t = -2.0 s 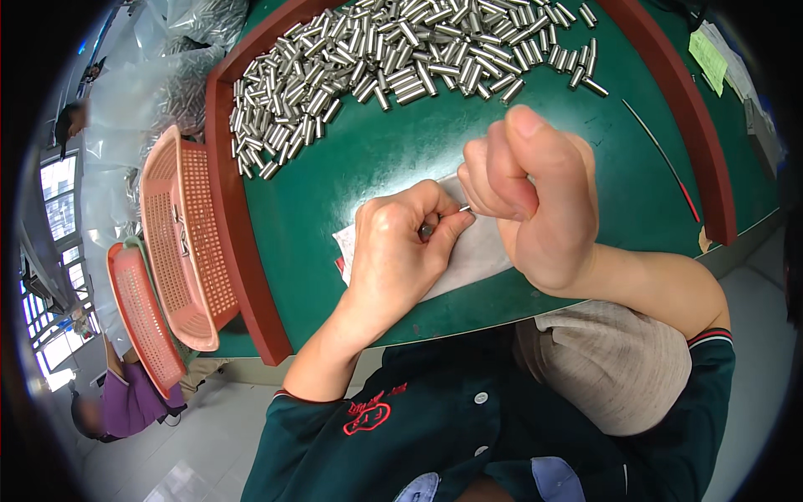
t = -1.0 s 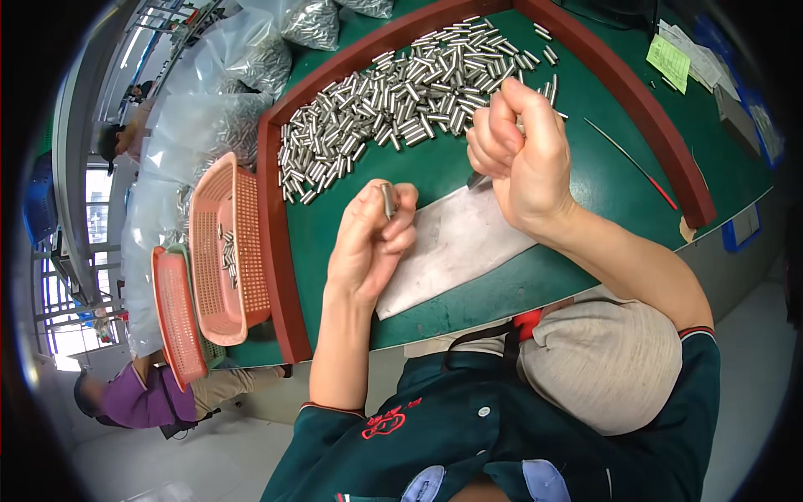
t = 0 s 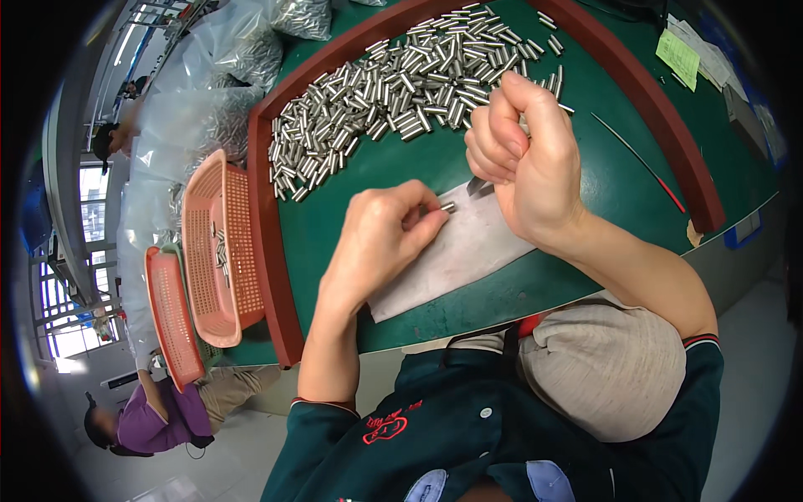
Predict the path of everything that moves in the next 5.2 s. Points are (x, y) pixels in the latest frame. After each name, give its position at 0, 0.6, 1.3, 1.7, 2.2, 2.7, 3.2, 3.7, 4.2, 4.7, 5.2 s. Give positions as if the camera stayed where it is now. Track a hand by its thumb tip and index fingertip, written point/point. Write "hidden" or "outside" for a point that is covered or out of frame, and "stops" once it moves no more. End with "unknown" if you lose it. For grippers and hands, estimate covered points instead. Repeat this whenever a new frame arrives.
metal deburring blade tool: (479, 187) (462, 192) (456, 192) (451, 195) (458, 201) (464, 207) (466, 205) (462, 200) stops
small steel cylinder: (447, 208) (452, 208) (453, 209) (455, 212) (452, 205) (196, 234) hidden hidden hidden hidden hidden
small steel cylinder: hidden hidden hidden hidden hidden hidden hidden hidden (380, 150) (411, 175) (442, 217)
left hand: (431, 215)/(422, 209) (442, 221)/(430, 217) (442, 220)/(431, 218) (444, 222)/(434, 222) (446, 214)/(436, 215) (199, 242)/(197, 241) (279, 189)/(273, 188) (383, 141)/(372, 139) (366, 154)/(378, 145) (404, 173)/(406, 162) (439, 225)/(434, 216)
right hand: (508, 84)/(522, 147) (487, 95)/(507, 159) (474, 94)/(497, 159) (465, 109)/(489, 178) (440, 134)/(471, 189) (463, 118)/(490, 182) (465, 113)/(492, 178) (460, 116)/(489, 177) (468, 107)/(492, 172) (474, 99)/(498, 162) (480, 102)/(502, 167)

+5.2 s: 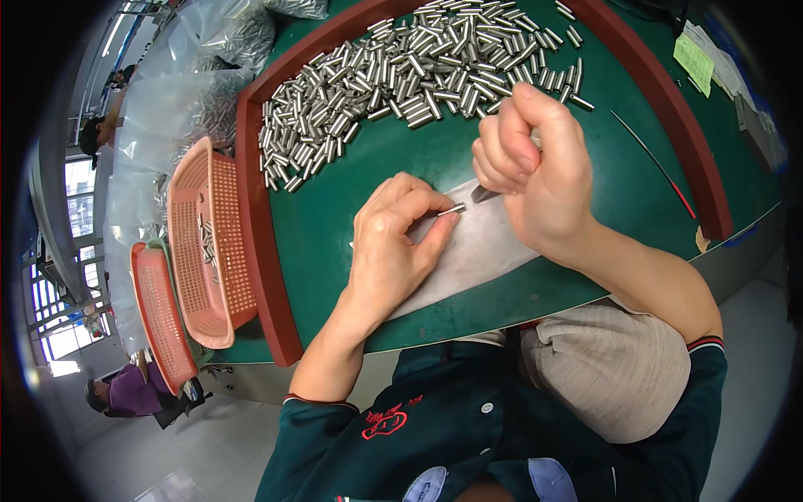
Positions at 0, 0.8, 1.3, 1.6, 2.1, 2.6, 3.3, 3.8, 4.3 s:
metal deburring blade tool: (483, 193) (470, 195) (487, 184) (498, 177) (517, 165) (518, 170) (491, 195) (488, 193) (480, 196)
left hand: (446, 220)/(442, 210) (447, 221)/(443, 212) (451, 219)/(447, 212) (452, 216)/(445, 210) (367, 122)/(385, 143) (442, 147)/(434, 136) (455, 213)/(447, 209) stops
right hand: (507, 92)/(527, 165) (501, 92)/(520, 169) (476, 113)/(502, 191) (469, 128)/(496, 205) (567, 59)/(572, 134) (550, 60)/(560, 133) (511, 86)/(534, 157) (513, 86)/(535, 158) (501, 94)/(522, 170)

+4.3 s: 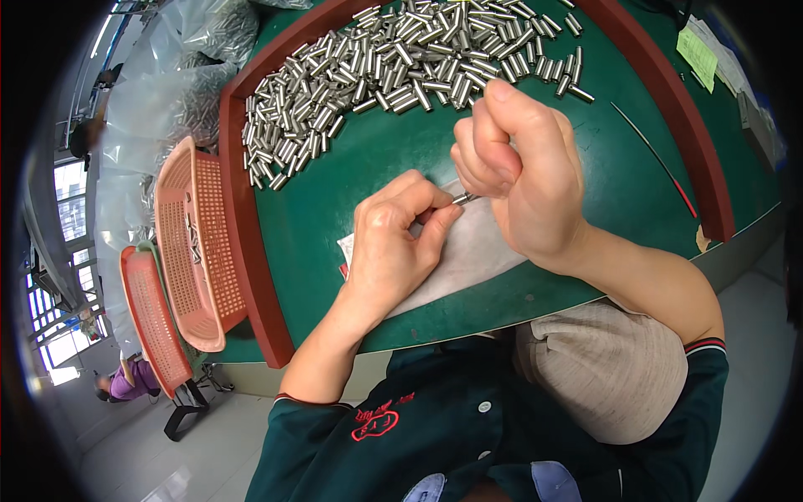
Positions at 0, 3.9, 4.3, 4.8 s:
right hand: (494, 84)/(518, 167) (489, 78)/(515, 162) (484, 92)/(513, 165) (477, 101)/(504, 189)

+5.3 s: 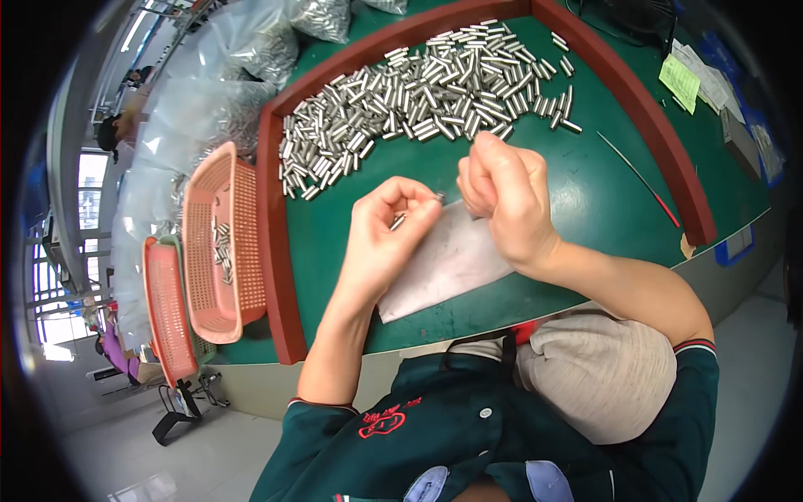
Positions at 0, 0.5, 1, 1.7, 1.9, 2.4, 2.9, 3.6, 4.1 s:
metal deburring blade tool: (476, 215) (480, 210) (481, 210) (485, 210) (481, 210) (476, 210) (468, 212) (483, 192) (505, 183)
small steel cylinder: (438, 198) (409, 184) hidden hidden hidden hidden hidden hidden hidden
small steel cylinder: hidden hidden hidden (460, 220) (462, 221) (462, 222) (463, 223) (457, 213) (413, 179)
left hand: (431, 205)/(429, 205) (397, 180)/(404, 165) (386, 141)/(398, 163) (449, 229)/(440, 226) (451, 229)/(441, 229) unknown
right hand: (481, 138)/(497, 199) (491, 120)/(509, 183) (492, 116)/(511, 175) (498, 117)/(512, 180) (500, 119)/(515, 180) (499, 117)/(515, 180) (491, 123)/(506, 191) (534, 100)/(540, 171) (533, 89)/(544, 145)

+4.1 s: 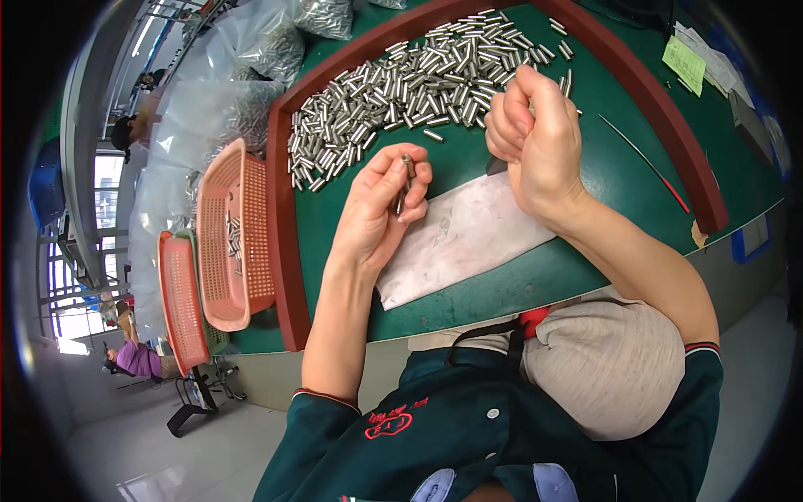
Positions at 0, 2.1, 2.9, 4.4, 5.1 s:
metal deburring blade tool: (497, 166) hidden hidden (482, 184) (480, 188)
small steel cylinder: (433, 134) (471, 200) hidden (436, 174) (390, 167)
left hand: (399, 160)/(418, 154) (466, 209)/(455, 204) (464, 206)/(454, 202) (440, 184)/(436, 169) (385, 173)/(396, 159)

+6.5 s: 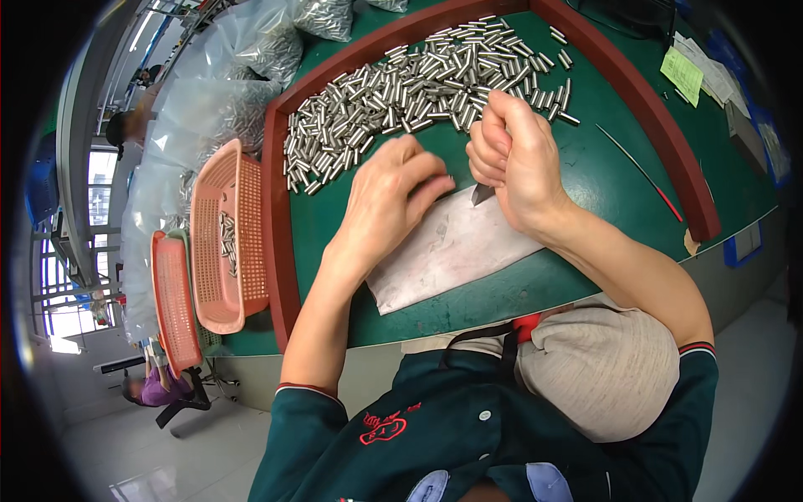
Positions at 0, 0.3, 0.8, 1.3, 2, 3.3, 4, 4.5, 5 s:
metal deburring blade tool: (483, 193) (482, 192) (475, 191) (472, 193) hidden (460, 190) (469, 196) stops
left hand: (444, 184)/(431, 177) (459, 233)/(450, 220) (450, 222)/(446, 215) (450, 219)/(449, 215) (451, 220)/(449, 214) (451, 221)/(449, 217) (451, 217)/(449, 211) (334, 147)/(356, 142) (383, 161)/(376, 163)
right hand: (491, 95)/(511, 147) (493, 95)/(511, 148) (496, 97)/(516, 156) (488, 101)/(509, 163) (471, 119)/(495, 183) (482, 103)/(499, 169) (460, 132)/(480, 193) (480, 109)/(499, 172) (483, 110)/(501, 171)

